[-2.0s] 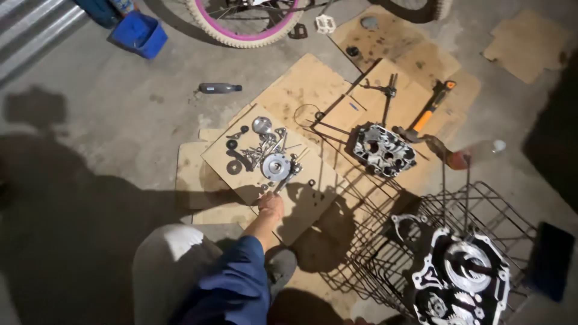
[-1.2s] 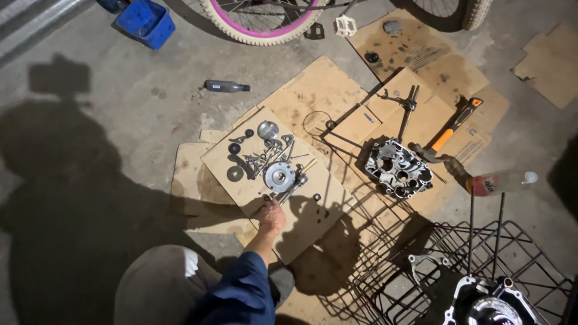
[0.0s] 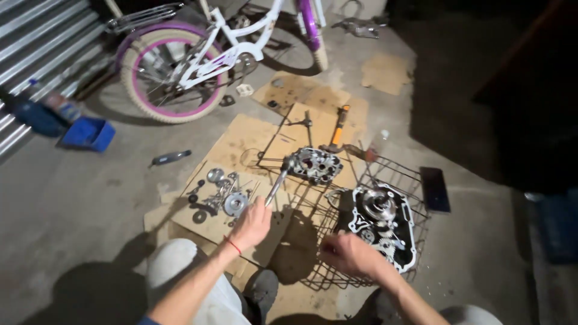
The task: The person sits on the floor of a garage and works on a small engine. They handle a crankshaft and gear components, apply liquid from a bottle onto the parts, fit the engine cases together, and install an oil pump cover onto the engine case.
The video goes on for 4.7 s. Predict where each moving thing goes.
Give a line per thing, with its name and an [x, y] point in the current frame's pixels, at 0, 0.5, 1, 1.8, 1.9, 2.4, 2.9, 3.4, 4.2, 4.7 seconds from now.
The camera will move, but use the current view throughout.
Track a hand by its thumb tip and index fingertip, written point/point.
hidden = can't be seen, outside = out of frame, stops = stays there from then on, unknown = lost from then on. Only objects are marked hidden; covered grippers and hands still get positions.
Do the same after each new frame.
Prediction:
steel shaft with gear: [278, 182] [331, 147] [361, 165] [390, 209] [390, 212] [388, 236] [376, 223] [381, 224] [374, 245] [370, 244]
left hand: [273, 209]/[267, 209] [345, 189]/[354, 192] [375, 200]/[387, 191] [363, 196]/[368, 174] [364, 199]/[368, 177] [363, 226]/[383, 200] [360, 212]/[378, 187] [366, 212]/[376, 183] [371, 218]/[389, 204] [382, 208]/[375, 217]
right hand: [321, 261]/[322, 251] [360, 207]/[356, 199] [381, 208]/[362, 208] [429, 248]/[415, 253] [432, 251]/[418, 252] [416, 256]/[409, 274] [391, 256]/[392, 274] [393, 256]/[393, 270] [381, 256]/[379, 281] [378, 253]/[377, 283]

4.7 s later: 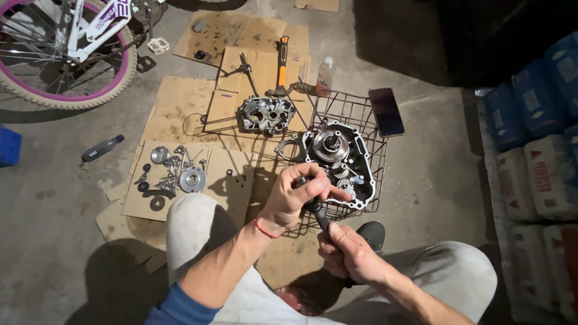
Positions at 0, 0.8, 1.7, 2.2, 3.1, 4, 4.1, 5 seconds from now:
steel shaft with gear: [321, 218] [316, 191] [307, 193] [304, 177] [314, 195] [369, 124] [361, 121] [375, 143]
left hand: [322, 180]/[318, 190] [282, 146]/[305, 173] [266, 140]/[301, 172] [252, 128]/[284, 146] [275, 212]/[288, 161] [318, 154]/[344, 158] [313, 150]/[339, 152] [319, 156]/[341, 155]
right hand: [334, 222]/[339, 251] [322, 208]/[328, 215] [323, 207]/[327, 229] [329, 213]/[327, 224] [349, 204]/[355, 188] [404, 124]/[382, 118] [385, 142]/[373, 132] [365, 164]/[362, 142]

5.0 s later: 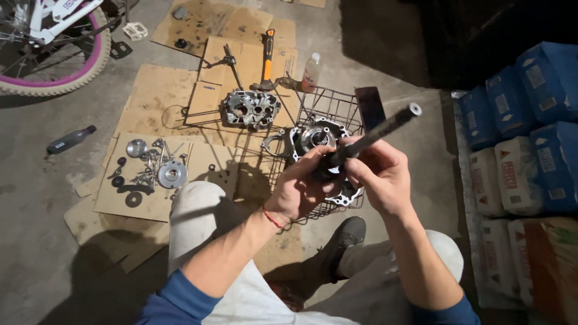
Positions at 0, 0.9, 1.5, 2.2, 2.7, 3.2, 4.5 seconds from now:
steel shaft with gear: [366, 142] [368, 142] [342, 138] [338, 140] [361, 137] [364, 142] [345, 158]
left hand: [310, 153]/[331, 153] [318, 156]/[337, 154] [304, 150]/[324, 150] [307, 147]/[326, 148] [318, 147]/[336, 149] [318, 148]/[334, 150] [310, 168]/[300, 127]
right hand: [355, 163]/[352, 140] [385, 146]/[370, 127] [390, 151]/[387, 147] [412, 149]/[420, 140] [355, 181]/[350, 166] [354, 184]/[347, 166] [379, 167]/[388, 156]

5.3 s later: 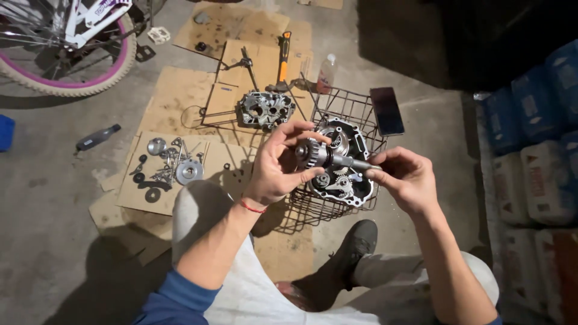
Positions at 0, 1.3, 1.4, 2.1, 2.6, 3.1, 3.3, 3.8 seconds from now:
steel shaft with gear: [341, 161] [343, 161] [351, 157] [375, 167] [361, 173] [415, 174] [437, 165] [421, 162]
left hand: [320, 172]/[310, 127] [325, 171]/[320, 129] [323, 166]/[322, 134] [350, 189]/[358, 168] [347, 186]/[358, 167] [267, 155]/[268, 137] [252, 162]/[245, 145] [272, 140]/[268, 128]
right hand: [370, 171]/[376, 161] [369, 173]/[369, 162] [380, 164]/[384, 156] [397, 159]/[399, 152] [366, 170]/[372, 157] [430, 171]/[434, 165] [458, 157]/[459, 155] [453, 144]/[454, 137]

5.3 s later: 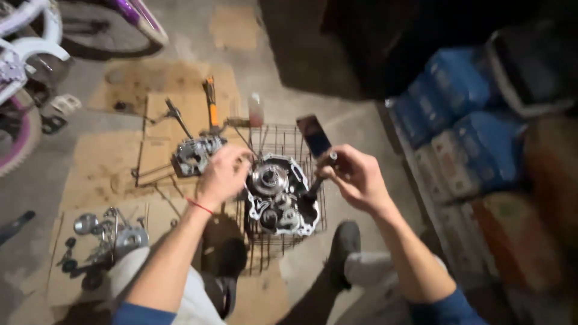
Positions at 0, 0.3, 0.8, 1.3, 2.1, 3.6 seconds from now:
steel shaft with gear: [318, 181] [320, 177] [320, 197] [313, 202] [314, 202] [309, 196]
left hand: [251, 168]/[253, 161] [242, 176]/[239, 152] [232, 206]/[233, 188] [231, 207]/[230, 187] [231, 207]/[230, 186] [194, 194]/[191, 177]
right hand: [325, 169]/[326, 160] [327, 171]/[329, 160] [329, 192]/[332, 183] [317, 200]/[317, 189] [316, 204]/[319, 196] [326, 198]/[328, 175]

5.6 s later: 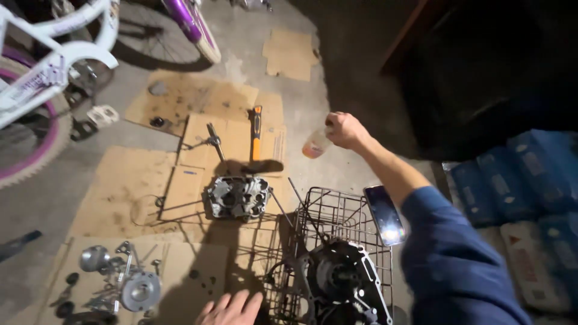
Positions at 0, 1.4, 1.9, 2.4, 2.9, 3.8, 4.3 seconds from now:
steel shaft with gear: hidden hidden hidden [348, 267] [351, 275] outside outside
clear plastic bottle with pink label: [318, 142] outside outside outside outside outside outside
left hand: outside/[249, 303] outside outside [334, 277]/[335, 280] [349, 289]/[349, 287] outside outside
right hand: [329, 133]/[329, 124] outside outside outside outside outside outside

